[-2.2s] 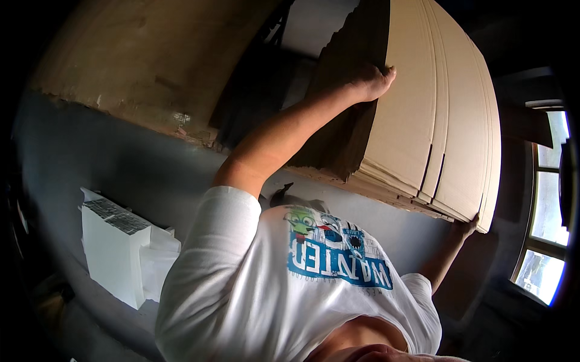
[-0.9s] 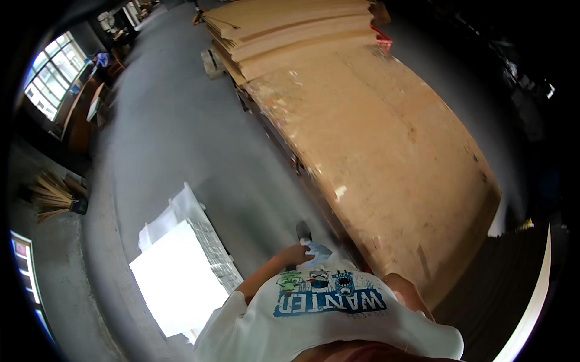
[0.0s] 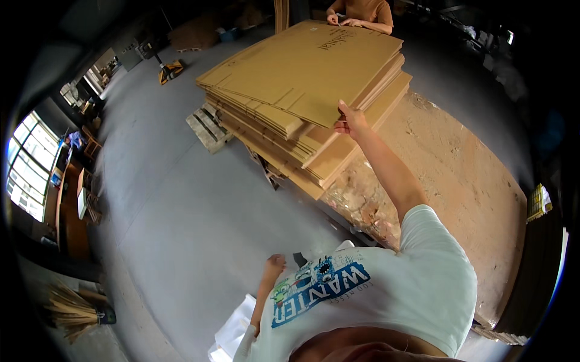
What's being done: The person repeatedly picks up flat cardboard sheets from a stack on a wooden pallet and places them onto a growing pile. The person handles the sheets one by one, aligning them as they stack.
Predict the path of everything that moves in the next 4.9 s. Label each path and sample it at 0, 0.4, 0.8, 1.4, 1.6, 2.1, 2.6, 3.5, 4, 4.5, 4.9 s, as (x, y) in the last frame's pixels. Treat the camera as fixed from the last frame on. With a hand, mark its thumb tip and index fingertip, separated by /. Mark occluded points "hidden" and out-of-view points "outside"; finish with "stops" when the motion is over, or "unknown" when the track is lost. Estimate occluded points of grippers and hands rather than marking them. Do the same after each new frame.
printed flat cardboard sheet: (304, 68) (295, 69) (290, 64) (285, 60) (311, 63) (454, 171) (430, 190) (411, 144) stops
printed flat cardboard sheet: hidden hidden (265, 105) (265, 105) (265, 105) (265, 105) (265, 105) (270, 64) (270, 65) (274, 67) (278, 64)
left hand: (283, 256)/(284, 257) (239, 217)/(242, 221) (219, 118)/(225, 118) (194, 68)/(188, 72) (212, 72)/(212, 81) (372, 155)/(370, 157) (358, 196)/(355, 193) (213, 73)/(211, 72) (213, 76)/(212, 75) stops
right hand: (339, 101)/(338, 110) (334, 107)/(338, 114) (342, 87)/(339, 91) (366, 86)/(363, 85) (422, 108)/(419, 105) (439, 253)/(439, 232) (377, 238)/(373, 239) (325, 124)/(327, 128) (325, 127)/(318, 129) (326, 128)/(318, 130) (322, 104)/(319, 104)

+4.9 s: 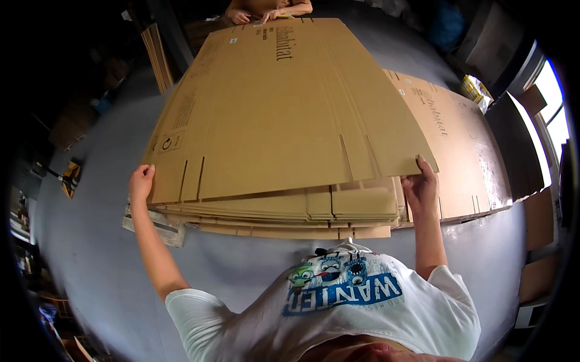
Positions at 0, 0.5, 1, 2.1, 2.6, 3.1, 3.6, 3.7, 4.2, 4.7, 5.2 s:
printed flat cardboard sheet: (281, 109) (415, 115) (463, 143) (430, 152) (425, 136) stops
printed flat cardboard sheet: (290, 201) (290, 201) (290, 201) (290, 201) (273, 129) (253, 125) (262, 116) (259, 119) (258, 120) stops
left hand: (152, 165)/(150, 169) (248, 136)/(249, 133) (426, 166)/(416, 160) (456, 210)/(457, 195) (153, 167)/(141, 170) (132, 168)/(130, 170) (141, 161)/(140, 168) stops
right hand: (420, 158)/(413, 158) (533, 143)/(530, 138) (466, 187)/(462, 184) (432, 213)/(428, 216) (404, 194)/(405, 184) (395, 179)/(399, 180) (394, 176)/(397, 172) stops

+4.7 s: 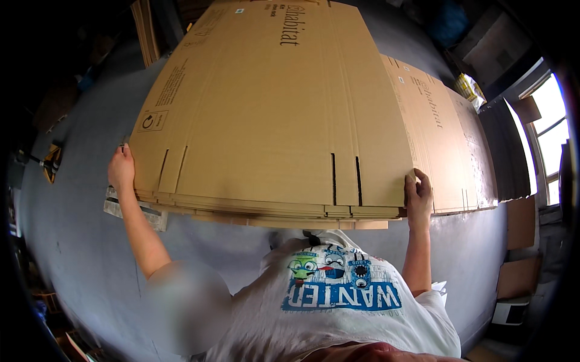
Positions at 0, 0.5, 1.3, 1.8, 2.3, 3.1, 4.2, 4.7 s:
printed flat cardboard sheet: (272, 104) (271, 103) (427, 133) (450, 151) (435, 147) (440, 178) (430, 130) (430, 130)
printed flat cardboard sheet: hidden hidden (270, 95) (270, 95) (270, 95) (270, 95) (268, 109) (270, 112)
left hand: (126, 145)/(124, 151) (127, 146)/(125, 153) (333, 168)/(330, 158) (412, 186)/(406, 181) (396, 187)/(389, 179) (407, 223)/(401, 213) (121, 159)/(123, 166) (123, 169)/(134, 169)
right hand: (410, 176)/(412, 171) (411, 177)/(413, 173) (537, 189)/(533, 183) (446, 200)/(443, 201) (428, 199)/(424, 203) (424, 203)/(421, 207) (416, 183)/(406, 175) (410, 191)/(392, 184)

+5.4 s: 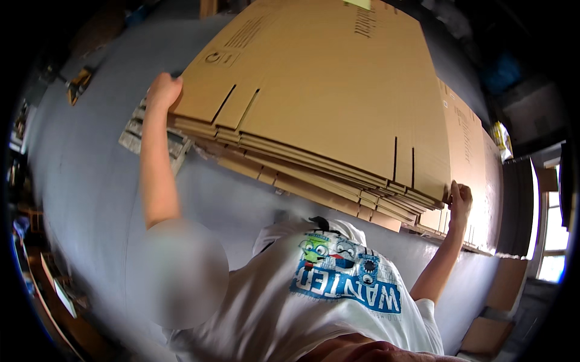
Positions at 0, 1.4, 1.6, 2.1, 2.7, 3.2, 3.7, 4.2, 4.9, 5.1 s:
printed flat cardboard sheet: (326, 86) (341, 77) (343, 78) (344, 80) (342, 77) (321, 75) (319, 66) (320, 64) (329, 58) (342, 68)
left hand: (177, 78)/(169, 83) (180, 78)/(174, 87) (180, 78)/(174, 85) (179, 78)/(174, 86) (179, 78)/(174, 86) (184, 82)/(177, 91) (185, 80)/(178, 90) (185, 81)/(178, 92) (183, 80)/(175, 89) (180, 78)/(171, 84)
right hand: (454, 180)/(452, 186) (442, 160)/(445, 160) (442, 160)/(445, 161) (443, 160)/(446, 161) (443, 158)/(445, 161) (445, 161)/(446, 165) stops

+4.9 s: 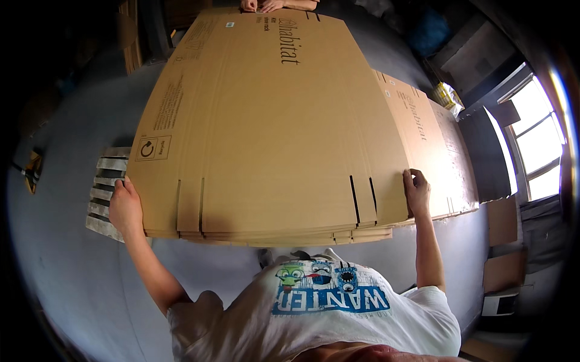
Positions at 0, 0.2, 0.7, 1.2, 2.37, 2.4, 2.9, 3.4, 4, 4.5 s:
printed flat cardboard sheet: (267, 122) (291, 131) (376, 141) (483, 171) (461, 178) (466, 188) stops
printed flat cardboard sheet: hidden hidden (390, 153) (390, 153) (390, 153) (390, 153) (394, 165) (387, 161) (389, 156) (460, 176)
left hand: (127, 178)/(123, 187) (124, 174)/(118, 180) (136, 173)/(140, 173) (420, 160)/(408, 154) (373, 190)/(366, 178) (342, 181)/(331, 169) (228, 206)/(210, 211) (218, 203)/(204, 210) (203, 196)/(201, 203) (427, 193)/(411, 182)
right hand: (407, 171)/(408, 175) (405, 171)/(408, 171) (460, 146)/(450, 143) (476, 195)/(462, 184) (430, 212)/(423, 216) (431, 211)/(423, 213) (433, 204)/(436, 197) (436, 198)/(438, 193) (455, 194)/(448, 188) (495, 203)/(486, 196)

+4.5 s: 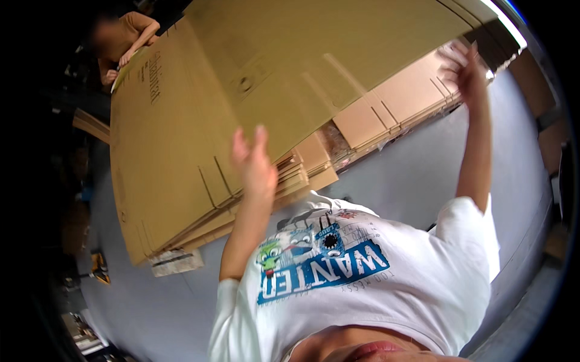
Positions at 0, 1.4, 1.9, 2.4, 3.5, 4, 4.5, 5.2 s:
printed flat cardboard sheet: (326, 50) (306, 52) (306, 52) (306, 52) (306, 52) (306, 52) (306, 52) hidden
printed flat cardboard sheet: (172, 140) (172, 140) (161, 156) (155, 150) (163, 153) (159, 147) (238, 79) (343, 61)
left hand: (256, 130)/(239, 129) (129, 217)/(124, 213) (120, 251)/(119, 254) (113, 248)/(115, 251) (115, 247)/(119, 251) (113, 246)/(116, 250) (155, 200)/(156, 193) (320, 150)/(312, 148)
right hand: (471, 46)/(448, 44) (340, 123)/(339, 118) (225, 153)/(243, 133) (237, 139)/(250, 119) (238, 143)/(247, 126) (217, 137)/(220, 136) outside (380, 126)/(380, 133)

